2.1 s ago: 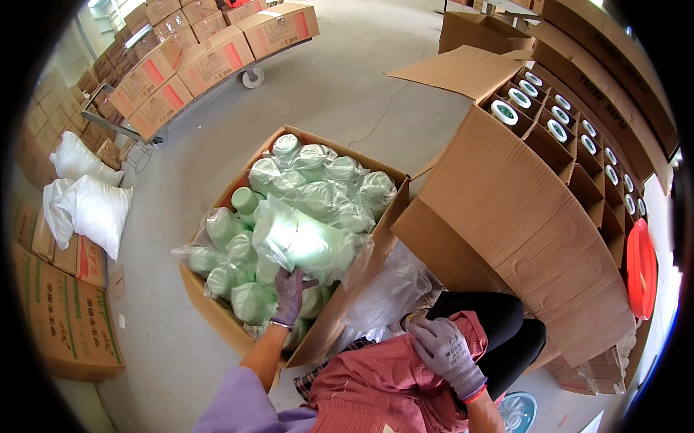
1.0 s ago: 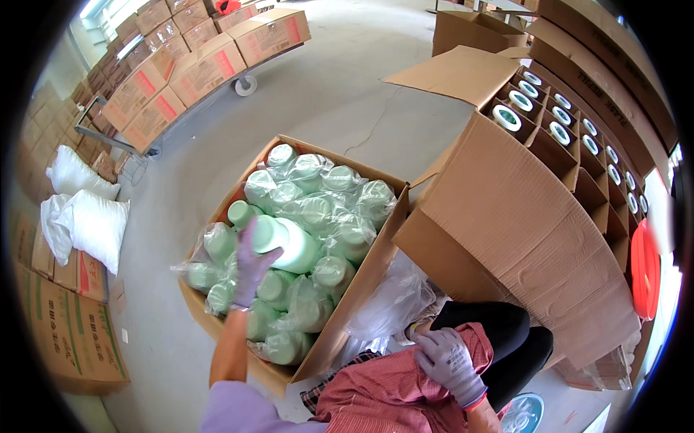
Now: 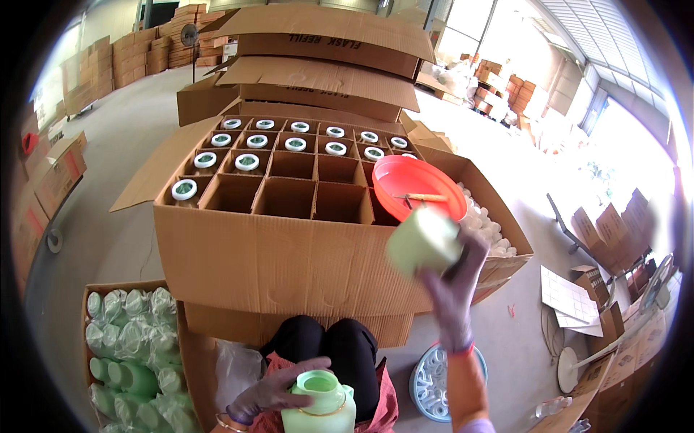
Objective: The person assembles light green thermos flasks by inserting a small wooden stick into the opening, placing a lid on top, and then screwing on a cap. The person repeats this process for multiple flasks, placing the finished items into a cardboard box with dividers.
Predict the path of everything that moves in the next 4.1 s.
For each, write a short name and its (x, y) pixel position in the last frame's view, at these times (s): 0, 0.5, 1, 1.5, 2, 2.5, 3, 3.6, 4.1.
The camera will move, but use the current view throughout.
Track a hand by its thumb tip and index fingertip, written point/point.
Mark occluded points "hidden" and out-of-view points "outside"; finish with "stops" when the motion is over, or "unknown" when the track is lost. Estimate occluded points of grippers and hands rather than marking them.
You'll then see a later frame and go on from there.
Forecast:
green flask body with handle: (319, 411) (305, 397) (267, 340) (255, 346) (262, 351) (255, 349) (257, 349) (251, 350) (263, 352)
green cup-shaped cap: (424, 241) (409, 168) (417, 179) stops
small wooden-handled knife: (424, 197) (424, 197) (408, 180) (324, 373) (319, 363) hidden hidden (346, 424) outside
left hand: (316, 398)/(325, 362) (307, 400)/(306, 375) (293, 375)/(260, 330) (303, 384)/(305, 347) (304, 382)/(305, 347) (295, 382)/(299, 346) (292, 382)/(291, 348) (292, 388)/(282, 371) (283, 386)/(264, 373)
right hand: (412, 272)/(455, 238) (407, 187)/(400, 177) (414, 164)/(414, 162) (337, 383)/(337, 372) (334, 372)/(334, 353) (339, 361)/(343, 355) (322, 371)/(324, 363) (302, 400)/(309, 412) outside/(280, 419)

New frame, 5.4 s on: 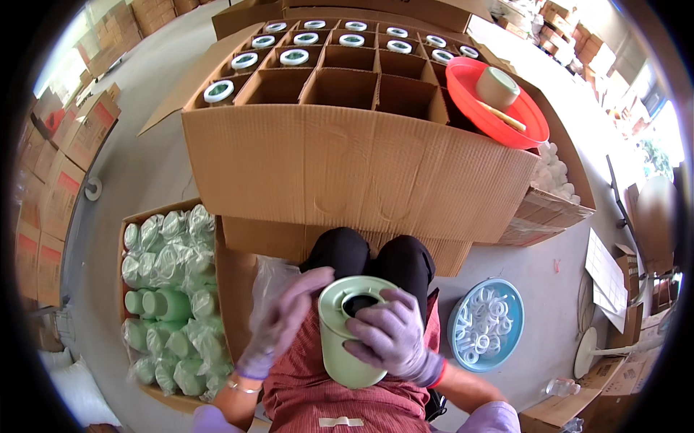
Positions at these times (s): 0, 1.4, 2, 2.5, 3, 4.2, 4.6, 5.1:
green flask body with handle: (352, 352) (340, 315) (340, 315) (340, 315) (340, 315) (349, 355) (307, 350) (291, 320)
round green base with black plug: (356, 302) (350, 220) (329, 209) (347, 111) (373, 74) stops
silver glass flask liner: (219, 93) (219, 93) (219, 93) (219, 93) (219, 101) (307, 298) (311, 306) (315, 314)
left hand: (315, 301)/(329, 282) (320, 266)/(317, 245) (352, 279)/(309, 183) (307, 225)/(314, 198) (285, 240)/(293, 225) (286, 297)/(291, 246) (273, 358)/(262, 326) (271, 340)/(268, 317)
right hand: (348, 341)/(353, 328) (374, 260)/(359, 234) (320, 213)/(330, 175) (333, 89)/(347, 81) (217, 114)/(213, 99) (410, 357)/(416, 317) (374, 372)/(352, 314) (314, 357)/(329, 280)

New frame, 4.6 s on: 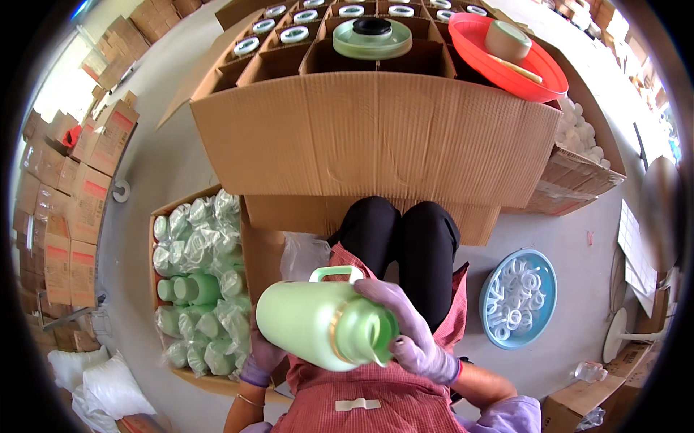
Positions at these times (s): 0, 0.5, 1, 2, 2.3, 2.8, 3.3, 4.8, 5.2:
green flask body with handle: (320, 323) (305, 292) (367, 285) (378, 321) (378, 321) (398, 332) (405, 343) (435, 305) (424, 270)
round green base with black plug: (372, 38) (372, 38) (372, 38) (395, 121) (437, 233) (394, 289) (457, 338) (481, 295) (482, 263)
silver glass flask liner: (329, 279) (336, 287) (347, 270) (365, 290) hidden hidden hidden hidden hidden
left hand: (296, 334)/(285, 302) (297, 316)/(293, 293) (346, 291)/(363, 248) (370, 160)/(363, 91) (403, 306)/(452, 272) (373, 333)/(396, 281) (385, 300)/(384, 274) (393, 270)/(396, 253) (388, 254)/(395, 245)
right hand: (387, 346)/(366, 284) (323, 329)/(337, 248) (411, 337)/(410, 312) (368, 150)/(385, 103) (407, 241)/(399, 229) (399, 265)/(388, 240) (459, 356)/(469, 297) (482, 282)/(479, 227) (491, 251)/(471, 203)

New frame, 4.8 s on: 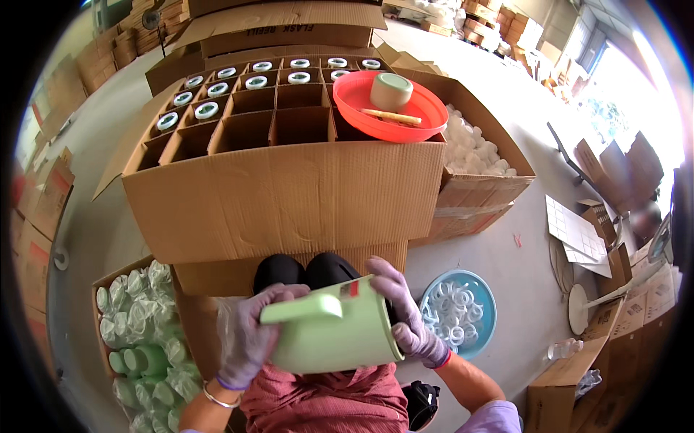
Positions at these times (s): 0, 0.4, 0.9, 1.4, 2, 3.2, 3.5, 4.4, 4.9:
green flask body with handle: (329, 328) (316, 303) (253, 307) (253, 306) (256, 305) (268, 294) (251, 292) (236, 307) (249, 295)
round green base with black plug: (393, 319) (385, 293) (295, 288) (292, 289) (295, 285) (330, 289) (283, 262) hidden hidden
silver glass flask liner: hidden hidden hidden hidden hidden hidden hidden (292, 334) (303, 296)
red two-pronged key tool: hidden (388, 124) (388, 124) (388, 124) (399, 122) (350, 271) (375, 168) (388, 123) (388, 123)
left hand: (302, 311)/(303, 297) (296, 299)/(301, 291) (218, 286)/(227, 281) (220, 285)/(227, 284) (225, 293)/(227, 282) (244, 295)/(243, 285) (215, 283)/(203, 247) (239, 346)/(234, 328) (259, 339)/(258, 332)
right hand: (386, 308)/(377, 263) (388, 280)/(366, 245) (394, 108)/(395, 106) (384, 109)/(384, 99) (393, 120)/(396, 119) (332, 273)/(333, 284) (359, 182)/(374, 179) (447, 183)/(450, 181) (443, 171)/(448, 169)

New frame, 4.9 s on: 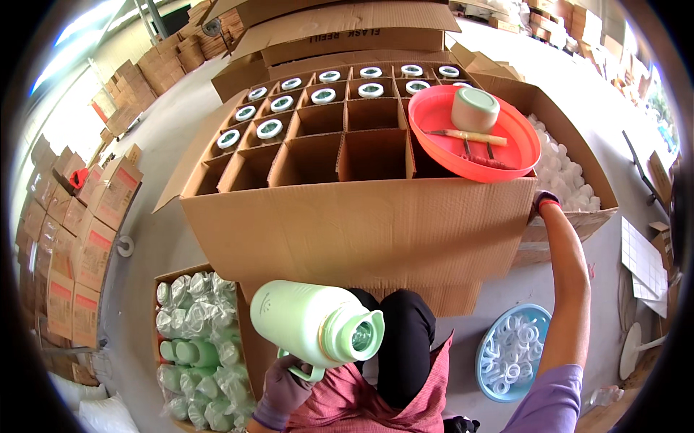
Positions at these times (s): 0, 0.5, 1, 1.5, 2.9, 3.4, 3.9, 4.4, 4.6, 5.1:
green flask body with handle: (309, 323) (306, 321) (295, 316) (283, 294) (344, 403) (351, 411) (351, 411) (351, 411) (351, 411) (369, 401)
green cup-shaped cap: (475, 110) (475, 110) (475, 110) (471, 107) (365, 354) (365, 362) (365, 362) (365, 362) (365, 362) (383, 349)
white stopper: hidden (520, 260) (381, 328) (346, 281) hidden hidden hidden hidden hidden hidden
clear plastic bag: hidden hidden hidden hidden (233, 316) (194, 284) (318, 234) (377, 269) (388, 318) (383, 369)
left hand: (311, 366)/(312, 359) (287, 359)/(298, 354) (308, 365)/(300, 349) (281, 341)/(283, 323) (228, 322)/(218, 318) (182, 286)/(163, 260) (308, 314)/(292, 277) (329, 339)/(338, 326) (328, 377)/(335, 354) (300, 406)/(307, 391)
right hand: (529, 196)/(534, 193) (510, 266)/(526, 236) (372, 331)/(386, 310) (459, 105)/(475, 71) (369, 342)/(351, 330) (247, 331)/(238, 286) (381, 239)/(360, 205) (441, 345)/(444, 333) (415, 401)/(414, 395) outside

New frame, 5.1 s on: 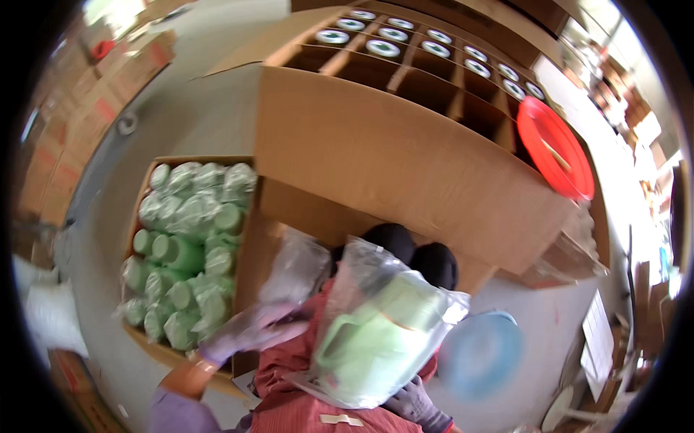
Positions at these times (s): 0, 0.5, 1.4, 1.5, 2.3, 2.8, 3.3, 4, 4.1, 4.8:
green flask body with handle: (369, 352) (251, 301) (199, 262) (199, 262) hidden hidden hidden hidden hidden hidden
green cup-shaped cap: (410, 300) (188, 275) (190, 254) (190, 254) hidden hidden hidden hidden hidden hidden
small wooden-handled knife: (557, 156) (557, 156) (557, 156) (557, 156) (557, 156) (557, 156) (557, 156) (451, 277) (430, 294) (390, 290)
clear plastic bag: (380, 323) (250, 305) (197, 259) (197, 259) hidden hidden hidden hidden hidden hidden
green flask body with handle: (186, 255) (186, 255) (186, 255) (176, 252) (206, 257) (402, 351) (393, 312) (369, 238) (353, 244) (353, 249)
green cup-shaped cap: (164, 248) (164, 248) (164, 248) (160, 247) (107, 225) (458, 286) (557, 142) (575, 148) stops
left hand: (312, 342)/(321, 325) (225, 335)/(232, 327) (162, 250)/(155, 246) (159, 242)/(150, 242) (113, 252)/(126, 163) (425, 315)/(435, 274) (409, 315)/(408, 279) (379, 305)/(405, 230) (384, 305)/(408, 247) (394, 305)/(414, 262)
right hand: (386, 403)/(380, 396) (314, 341)/(304, 328) (323, 308)/(323, 298) (320, 307)/(319, 296) (206, 307)/(174, 221) (490, 316)/(482, 256) (556, 140)/(559, 126) (503, 249)/(500, 208) (453, 300)/(447, 266) (424, 304)/(430, 292)

